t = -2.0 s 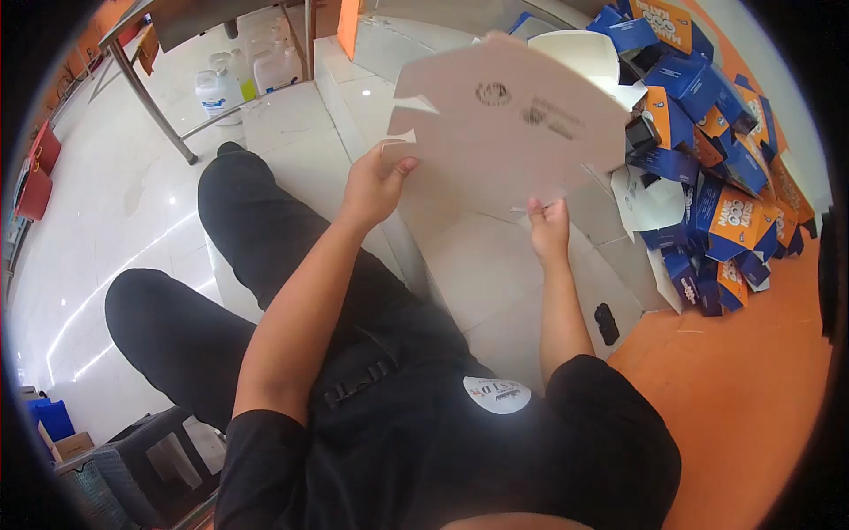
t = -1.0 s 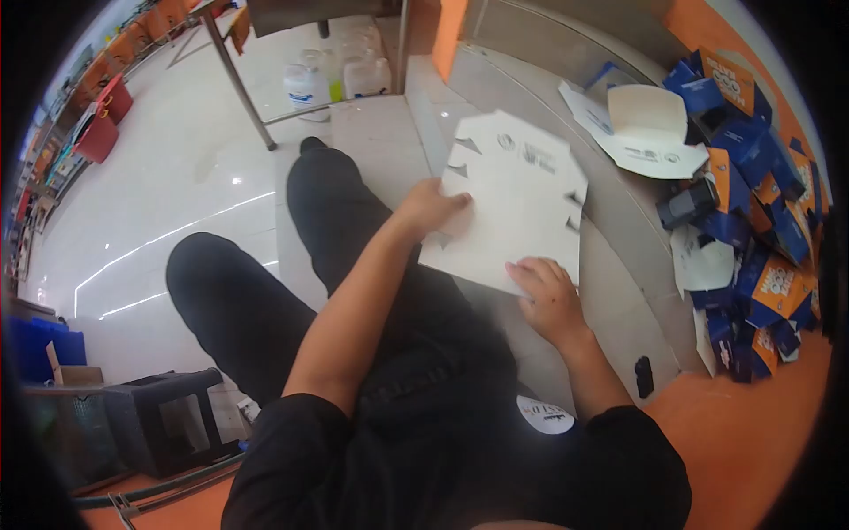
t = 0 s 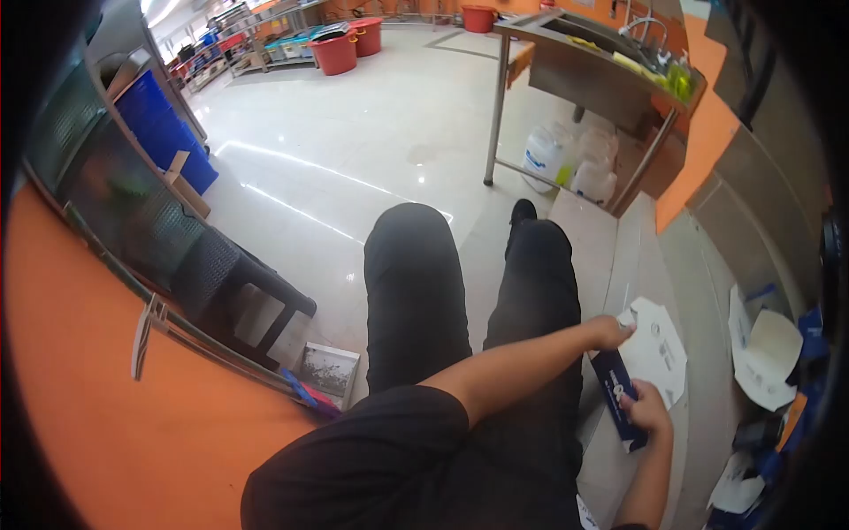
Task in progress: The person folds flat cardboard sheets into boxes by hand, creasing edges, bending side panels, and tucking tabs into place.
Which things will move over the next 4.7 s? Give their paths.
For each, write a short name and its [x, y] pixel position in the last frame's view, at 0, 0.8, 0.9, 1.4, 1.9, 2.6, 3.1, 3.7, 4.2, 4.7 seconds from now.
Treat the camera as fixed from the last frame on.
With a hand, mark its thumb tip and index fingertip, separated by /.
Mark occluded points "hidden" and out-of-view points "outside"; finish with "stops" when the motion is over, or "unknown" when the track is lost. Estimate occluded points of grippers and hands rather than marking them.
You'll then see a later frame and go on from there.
stack of flat cardboard box blanks: [642, 364] [633, 390] [639, 387] [654, 386] [649, 388] [627, 399] [611, 398] [654, 351] [567, 78] [472, 89]
left hand: [637, 320]/[615, 325] [619, 349]/[613, 354] [622, 335]/[618, 336] [641, 330]/[645, 324] [653, 368]/[656, 346] [622, 366]/[619, 366] [619, 366]/[621, 368] [618, 283]/[621, 287] [490, 91]/[507, 86] [394, 81]/[408, 91]
right hand: [622, 398]/[621, 393] [662, 410]/[675, 402] [677, 425]/[693, 425] [678, 429]/[681, 414] [645, 402]/[646, 391] [662, 414]/[664, 408] [624, 409]/[623, 407] [729, 362]/[739, 345] [623, 129]/[612, 129] [518, 124]/[518, 116]

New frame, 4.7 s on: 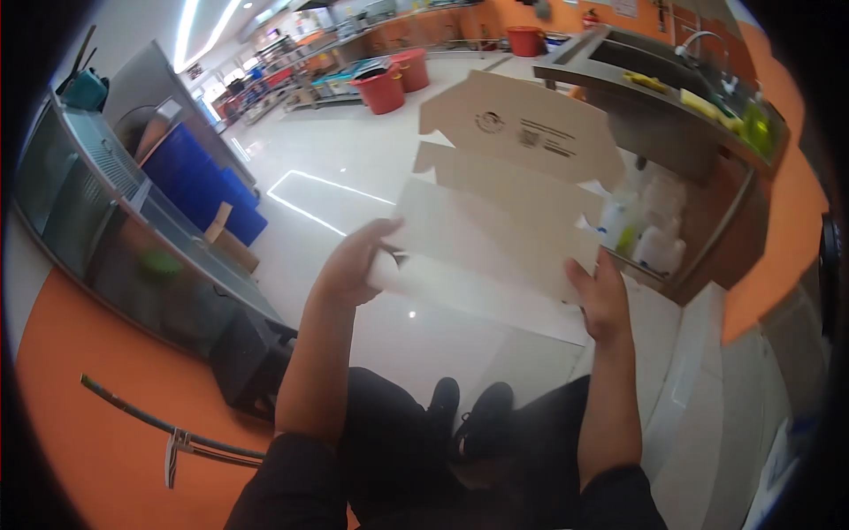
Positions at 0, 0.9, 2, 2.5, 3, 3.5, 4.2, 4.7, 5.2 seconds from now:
stack of flat cardboard box blanks: [501, 212] [517, 243] [514, 246] [514, 248] [510, 250] [524, 260] [530, 266] [536, 275] [531, 270]
left hand: [384, 219]/[409, 224] [458, 259]/[454, 245] [490, 279]/[493, 275] [507, 290]/[511, 284] [481, 285]/[489, 278] [485, 304]/[496, 293] [484, 289]/[485, 281] [493, 292]/[491, 285] [502, 305]/[504, 299]
right hand: [569, 262]/[571, 240] [564, 278]/[569, 259] [579, 276]/[582, 259] [565, 277]/[570, 260] [566, 294]/[559, 274] [549, 334]/[542, 305] [597, 282]/[574, 269] [612, 280]/[585, 268] [596, 274]/[579, 268]

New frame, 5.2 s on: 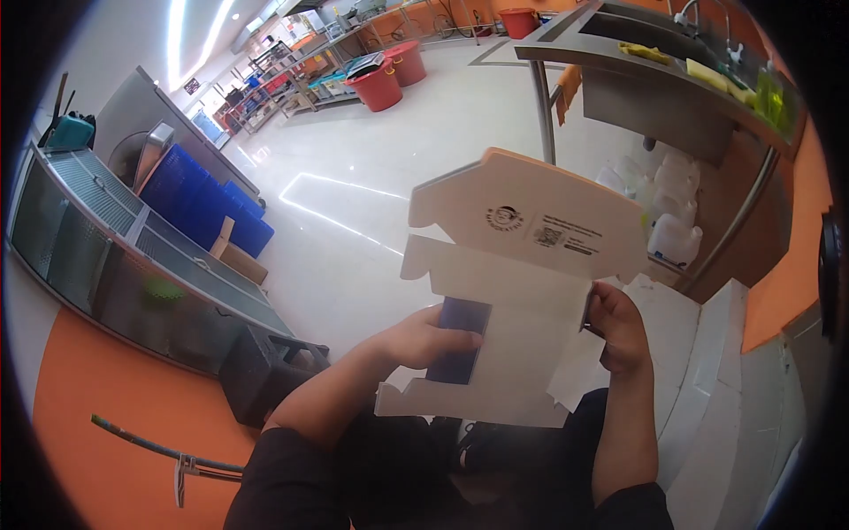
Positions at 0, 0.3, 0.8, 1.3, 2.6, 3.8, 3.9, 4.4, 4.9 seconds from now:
stack of flat cardboard box blanks: [515, 294] [520, 301] [526, 295] [514, 310] [473, 216] [468, 216] [460, 218] [485, 230] [480, 205]
left hand: [479, 338]/[486, 327] [485, 358]/[498, 334] [436, 262]/[472, 252] [477, 297]/[484, 295] [406, 260]/[410, 239] [420, 262]/[424, 241] [416, 258]/[420, 239] [450, 280]/[451, 258] [474, 284]/[470, 250]
right hand: [593, 297]/[575, 286] [576, 296]/[570, 289] [576, 292]/[577, 290] [562, 301]/[563, 298] [594, 287]/[544, 282] [568, 288]/[575, 273] [554, 297]/[590, 270] [502, 331]/[511, 324] [544, 304]/[531, 303]

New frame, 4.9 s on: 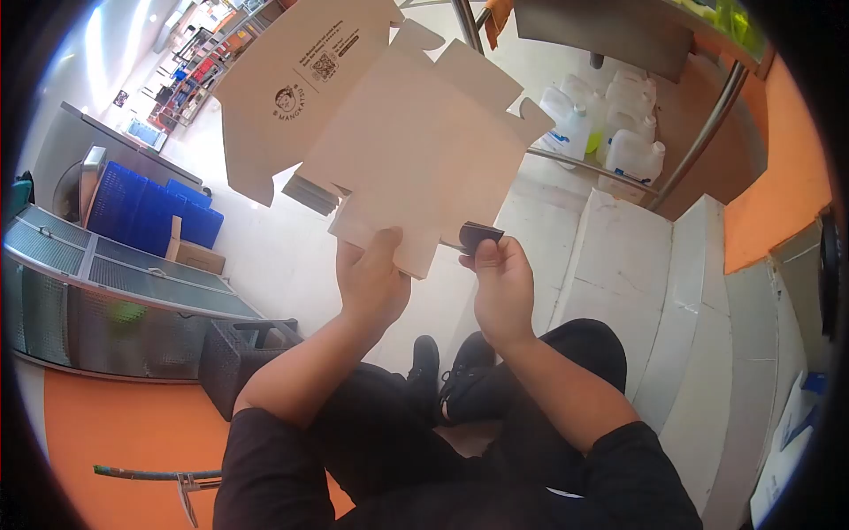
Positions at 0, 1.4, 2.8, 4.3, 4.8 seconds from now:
stack of flat cardboard box blanks: [391, 139] [683, 426] [693, 417] stops
blue and white cardboard takeout box: hidden hidden [751, 240] [324, 173] [342, 185]
left hand: [395, 229]/[386, 191] [635, 442]/[644, 417] [663, 362]/[649, 304] [393, 205]/[381, 183] [337, 187]/[329, 159]
right hand: [485, 239]/[472, 239] [710, 477]/[716, 480] unknown

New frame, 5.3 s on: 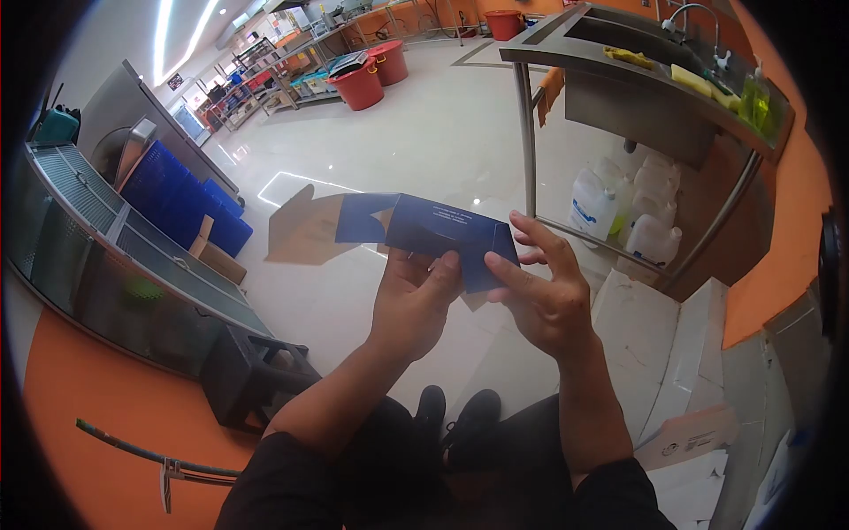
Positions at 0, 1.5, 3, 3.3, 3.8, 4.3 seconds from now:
blue and white cardboard takeout box: [418, 238] [484, 269] [492, 293] [478, 295] [470, 288] [487, 280]
left hand: [451, 253]/[442, 218] [457, 377]/[490, 308] [465, 273]/[471, 274] [467, 276]/[476, 273] [477, 284]/[483, 276] [467, 266]/[479, 235]
right hand: [488, 294]/[484, 262] [585, 221]/[559, 214] [516, 274]/[521, 244] [509, 278]/[506, 247] [500, 283]/[495, 271] [527, 272]/[529, 259]

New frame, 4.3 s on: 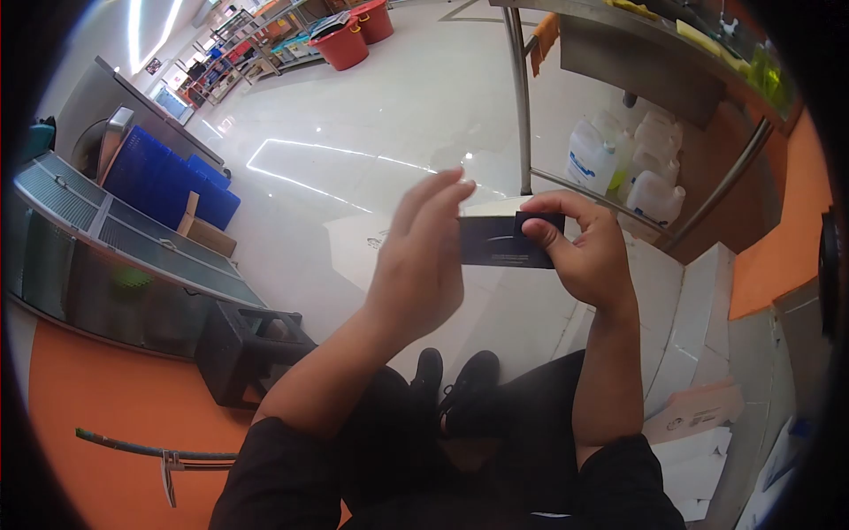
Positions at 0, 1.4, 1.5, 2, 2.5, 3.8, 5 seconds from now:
blue and white cardboard takeout box: [478, 236] [477, 206] [477, 209] [458, 164] [504, 165] [487, 184] hidden
left hand: [452, 220]/[466, 182] [465, 240]/[460, 186] [468, 242]/[465, 187] [467, 230]/[415, 161] [458, 237]/[434, 175] [462, 254]/[464, 228] [500, 272]/[491, 188]
right hand: [524, 226]/[526, 211] [500, 239]/[499, 234] [501, 237]/[500, 231] [589, 177]/[581, 159] [626, 164]/[592, 143] [524, 208]/[530, 187] unknown

